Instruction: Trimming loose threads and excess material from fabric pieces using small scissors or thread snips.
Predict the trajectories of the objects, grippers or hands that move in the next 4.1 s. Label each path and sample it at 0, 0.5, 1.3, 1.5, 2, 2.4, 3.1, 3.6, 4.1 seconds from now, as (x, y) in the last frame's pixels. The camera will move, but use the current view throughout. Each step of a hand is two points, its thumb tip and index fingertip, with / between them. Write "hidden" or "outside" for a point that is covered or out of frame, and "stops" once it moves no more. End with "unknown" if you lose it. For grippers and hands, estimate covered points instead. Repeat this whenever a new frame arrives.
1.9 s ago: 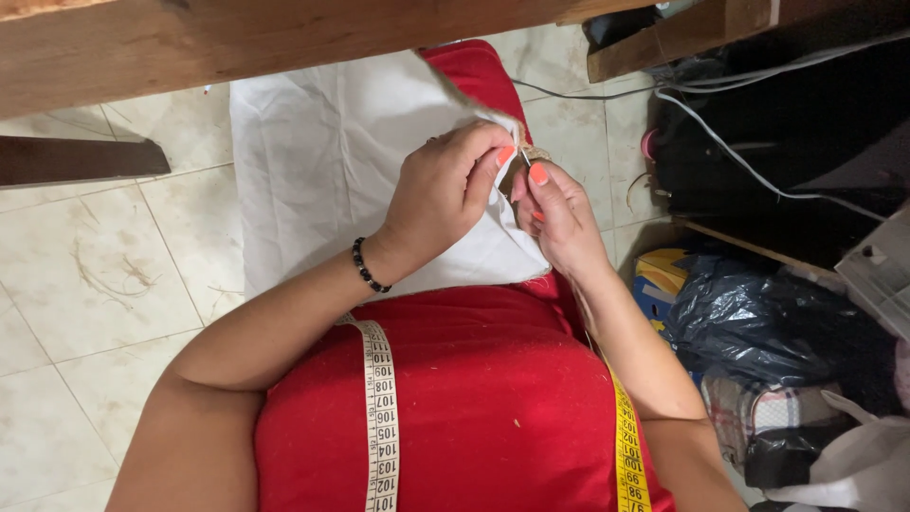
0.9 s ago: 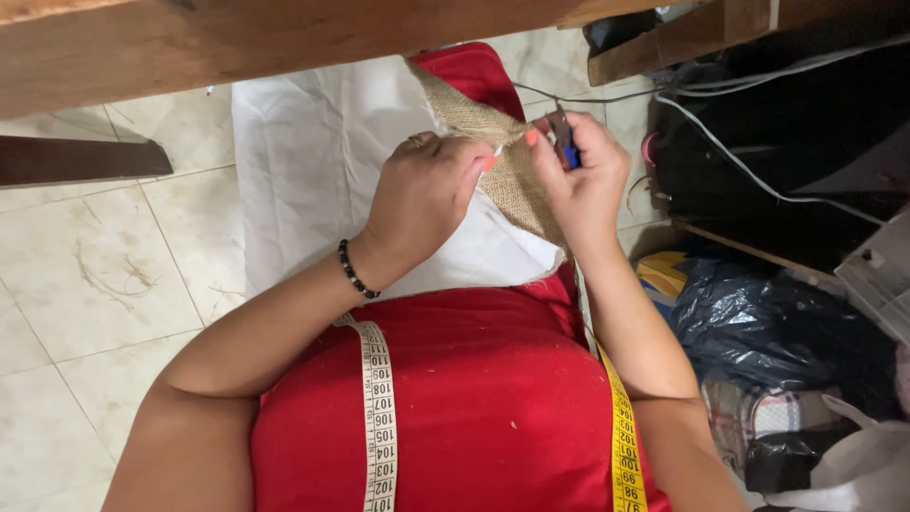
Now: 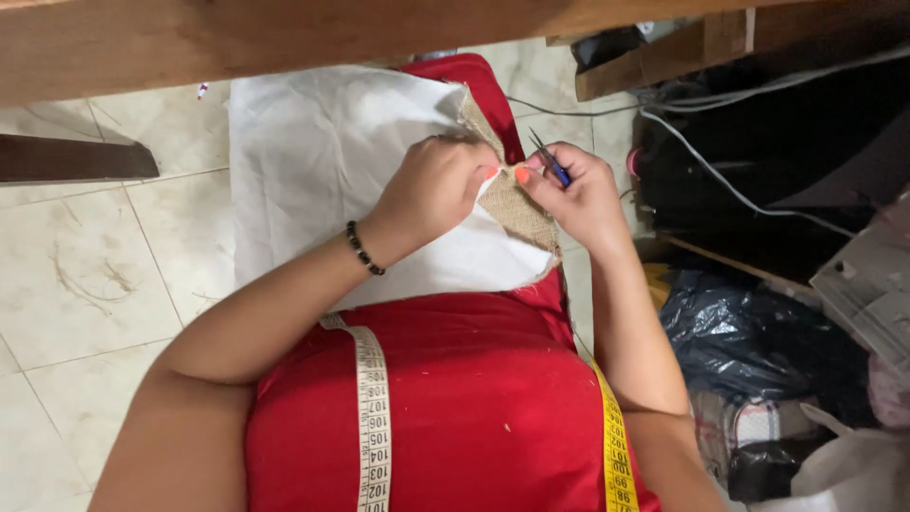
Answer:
white cloth with burlap backing: (370, 174) (347, 178) (344, 182) (344, 182) (344, 183) (355, 183) stops
blue-handled thread snips: (552, 164) (522, 206) (520, 177) (521, 176) (523, 185) (524, 187) (526, 192) stops
right hand: (525, 177)/(532, 170) (531, 196)/(499, 200) (528, 178)/(504, 203) (528, 177)/(509, 205) (531, 179)/(517, 210) (530, 182)/(518, 213) stops

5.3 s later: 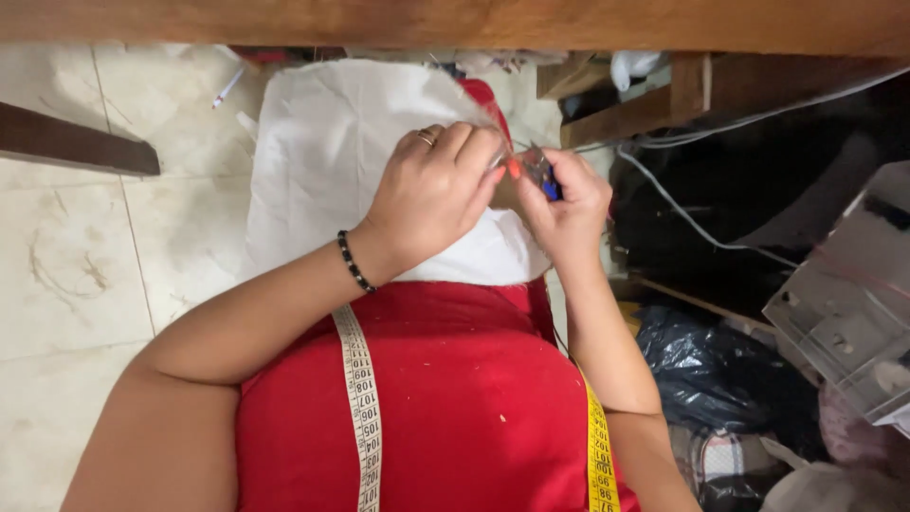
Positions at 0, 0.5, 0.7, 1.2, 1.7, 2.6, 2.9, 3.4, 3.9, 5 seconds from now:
white cloth with burlap backing: (375, 168) (357, 243) (364, 258) (365, 199) (369, 204) (370, 202) (370, 201) (374, 199) (364, 189) (373, 186)
blue-handled thread snips: (543, 175) (582, 261) (634, 288) (540, 224) (579, 282) (524, 254) (522, 253) (559, 249) (559, 217) (527, 236)
left hand: (491, 165)/(483, 157) (500, 267)/(518, 266) (504, 326)/(502, 333) (496, 243)/(491, 228) (489, 229)/(496, 233) (490, 228)/(500, 229) (489, 226)/(500, 231) (492, 228)/(503, 225) (480, 210)/(478, 193) (493, 212)/(506, 203)
right hand: (515, 166)/(526, 155) (563, 241)/(566, 233) (579, 282)/(573, 279) (508, 226)/(508, 231) (587, 275)/(557, 262) (534, 251)/(507, 269) (530, 248)/(507, 272) (516, 251)/(541, 217) (529, 207)/(538, 202) (545, 232)/(508, 246)

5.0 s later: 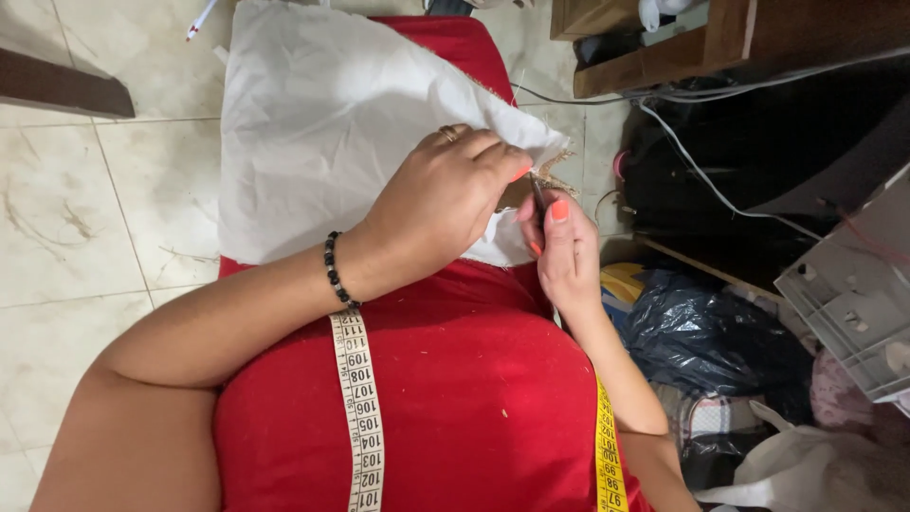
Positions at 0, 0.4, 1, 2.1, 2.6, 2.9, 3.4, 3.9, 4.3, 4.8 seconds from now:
blue-handled thread snips: (540, 205) (542, 203) (540, 207) (543, 209) (539, 199) (585, 216) (583, 173) (590, 159) (569, 180) (542, 207)
left hand: (504, 178)/(519, 167) (505, 179)/(521, 166) (505, 176)/(526, 168) (507, 177)/(526, 169) (512, 185)/(521, 184) (507, 167)/(517, 167) (500, 145)/(507, 142) (526, 171)/(521, 183) (514, 168)/(514, 178) (515, 175)/(529, 175)
right hand: (562, 202)/(517, 215) (566, 197)/(519, 216) (564, 192)/(521, 220) (567, 198)/(524, 219) (557, 188)/(520, 222) (531, 222)/(563, 182) (544, 159)/(556, 155) (556, 150)/(560, 159) (582, 215)/(542, 216) (562, 205)/(518, 222)

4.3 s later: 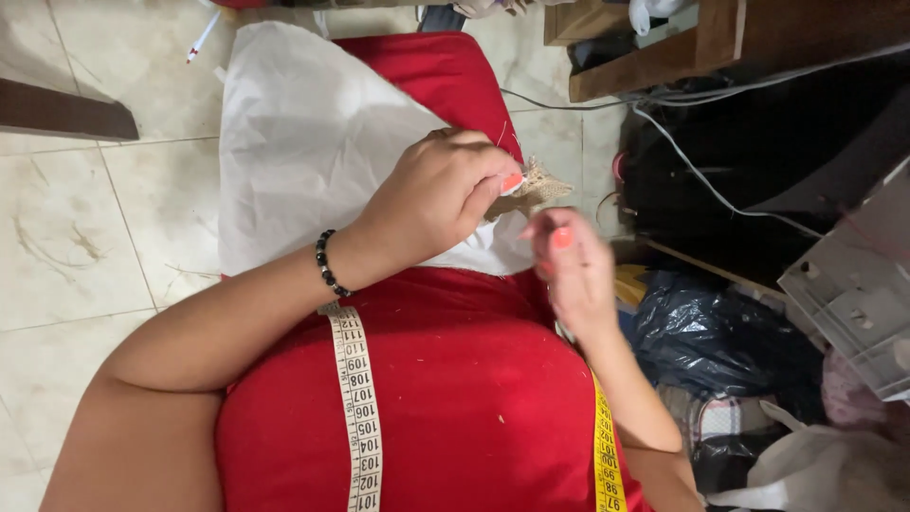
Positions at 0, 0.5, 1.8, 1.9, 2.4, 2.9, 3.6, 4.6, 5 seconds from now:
white cloth with burlap backing: (353, 156) (353, 154) (364, 149) (364, 149) (369, 142) (348, 135) (339, 160) (321, 176) (328, 176)
blue-handled thread snips: (559, 186) (534, 213) (595, 190) (585, 186) (630, 163) (627, 160) (549, 142) (533, 181) (508, 212)
left hand: (503, 177)/(504, 186) (504, 183)/(519, 183) (506, 172)/(512, 176) (500, 168)/(506, 171) (476, 152)/(477, 148) (460, 152)/(458, 141) (499, 193)/(505, 188) (452, 187)/(459, 163) (455, 202)/(460, 171)
right hand: (573, 220)/(535, 222) (554, 211)/(511, 229) (528, 176)/(582, 160) (536, 165)/(584, 161) (583, 133)/(623, 136) (574, 134)/(618, 134) (511, 137)/(513, 149) (500, 167)/(510, 164) (461, 222)/(488, 195)

